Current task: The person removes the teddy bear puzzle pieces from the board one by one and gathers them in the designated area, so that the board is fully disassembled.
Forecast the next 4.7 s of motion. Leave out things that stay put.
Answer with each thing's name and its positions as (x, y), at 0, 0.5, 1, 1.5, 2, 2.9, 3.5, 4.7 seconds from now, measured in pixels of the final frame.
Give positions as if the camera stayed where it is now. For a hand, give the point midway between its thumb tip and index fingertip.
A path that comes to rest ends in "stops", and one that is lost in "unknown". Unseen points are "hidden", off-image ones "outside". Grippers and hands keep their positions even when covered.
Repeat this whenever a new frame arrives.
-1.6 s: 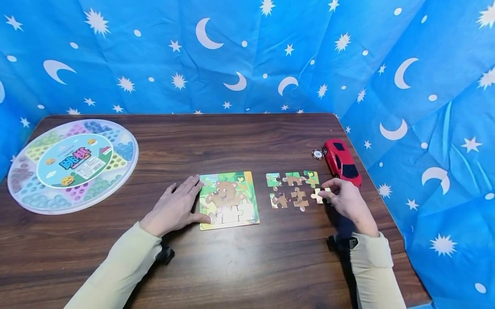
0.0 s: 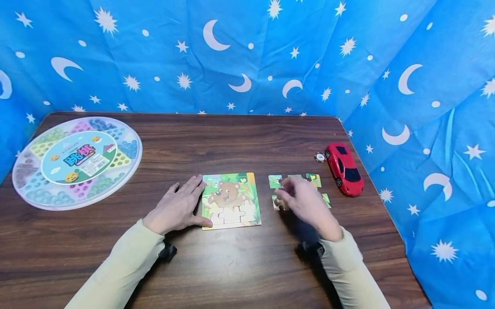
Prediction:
yellow corner puzzle piece with bear foot: (216, 216) (216, 216) (216, 216) (215, 215) (214, 214) (216, 216) (216, 205) (267, 205)
right hand: (281, 189) (220, 211) (218, 214) (218, 214) (218, 213) (222, 210) (224, 196) (271, 196)

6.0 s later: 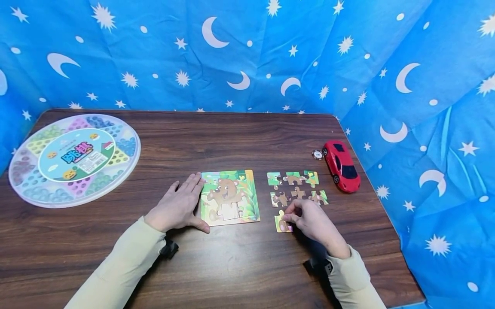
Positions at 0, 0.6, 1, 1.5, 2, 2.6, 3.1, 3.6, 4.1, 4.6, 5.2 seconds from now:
pink and brown puzzle piece with bear foot: (230, 213) (230, 213) (230, 213) (230, 213) (228, 212) (228, 211) (234, 211) (309, 213) (307, 220) stops
right hand: (288, 216) (286, 213) (253, 206) (236, 211) (236, 210) (237, 210) (246, 203) (314, 209) (314, 214) stops

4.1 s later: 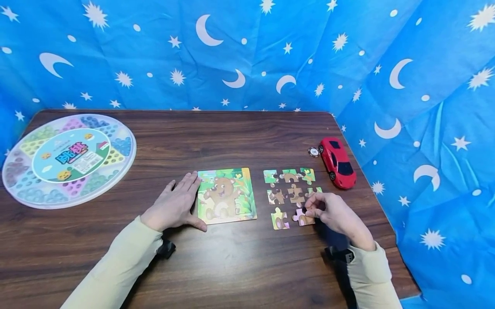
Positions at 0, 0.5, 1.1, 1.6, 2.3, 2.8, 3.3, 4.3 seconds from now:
green leafy corner puzzle piece: (244, 207) (244, 207) (244, 207) (244, 207) (244, 207) (244, 207) (243, 206) (281, 190)
right hand: (310, 211) (309, 211) (311, 212) (312, 213) (256, 200) (243, 206) (243, 205) (281, 190)

